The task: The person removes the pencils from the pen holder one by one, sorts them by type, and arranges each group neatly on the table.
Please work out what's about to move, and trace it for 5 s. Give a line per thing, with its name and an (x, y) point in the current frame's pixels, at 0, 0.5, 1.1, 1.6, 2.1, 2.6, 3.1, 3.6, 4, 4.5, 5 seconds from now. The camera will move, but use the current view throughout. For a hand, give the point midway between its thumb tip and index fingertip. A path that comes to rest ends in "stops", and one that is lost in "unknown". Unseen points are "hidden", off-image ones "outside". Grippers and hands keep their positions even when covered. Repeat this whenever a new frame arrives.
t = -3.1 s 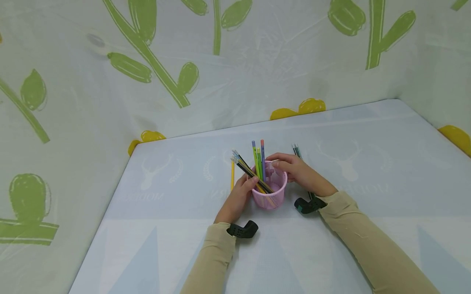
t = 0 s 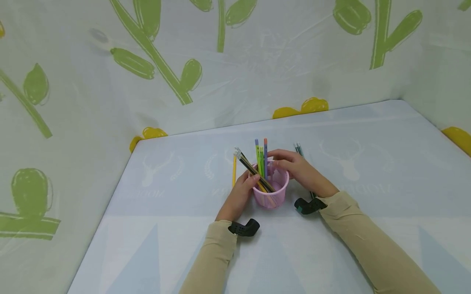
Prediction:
black striped pencil with white eraser: hidden hidden (255, 168) (255, 168) (255, 168) (258, 164) (283, 146) (309, 132) (317, 130) (307, 140) (299, 138)
right hand: (268, 159) (266, 159) (264, 158) (264, 152) (256, 166) (259, 169) (281, 137) (315, 109) (323, 108) (310, 116) (303, 116)

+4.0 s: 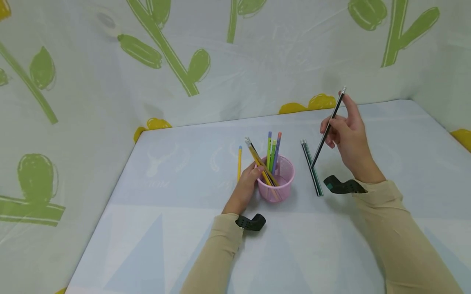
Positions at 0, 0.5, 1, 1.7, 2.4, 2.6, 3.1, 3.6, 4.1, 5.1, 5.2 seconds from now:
black striped pencil with white eraser: (328, 127) (317, 137) (309, 135) (288, 148) (278, 155) stops
lime green pencil with blue eraser: (269, 154) (269, 154) (269, 154) (269, 154) (264, 156) (263, 156) (243, 149) (213, 148) (223, 161) (228, 173) (228, 173)
left hand: (264, 161) (263, 160) (263, 160) (263, 156) (269, 155) (268, 154) (243, 140) (210, 136) (222, 150) (232, 160) (232, 157)
right hand: (337, 104) (322, 112) (315, 112) (284, 140) (274, 157) stops

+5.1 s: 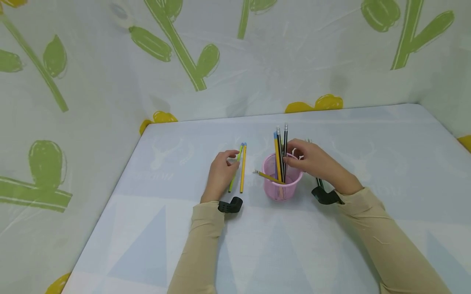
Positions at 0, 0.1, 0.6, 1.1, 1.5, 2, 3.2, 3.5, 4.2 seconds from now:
black striped pencil with white eraser: (285, 154) (285, 153) (285, 154) (286, 153) (293, 149) (313, 134) (327, 151) (327, 159) (326, 163)
left hand: (238, 156) (238, 153) (235, 148) (272, 164) (279, 161) stops
right hand: (283, 157) (283, 158) (283, 158) (283, 157) (288, 152) (314, 128) (324, 141) (323, 151) (320, 151)

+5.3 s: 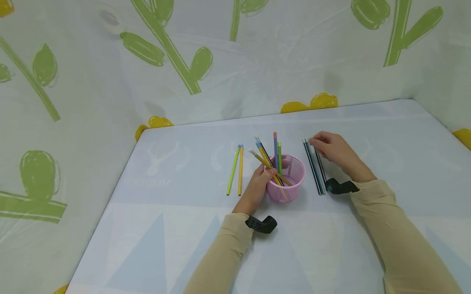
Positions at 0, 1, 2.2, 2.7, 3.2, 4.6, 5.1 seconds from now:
black striped pencil with white eraser: (322, 165) (325, 175) stops
right hand: (309, 141) (291, 150) (288, 155) stops

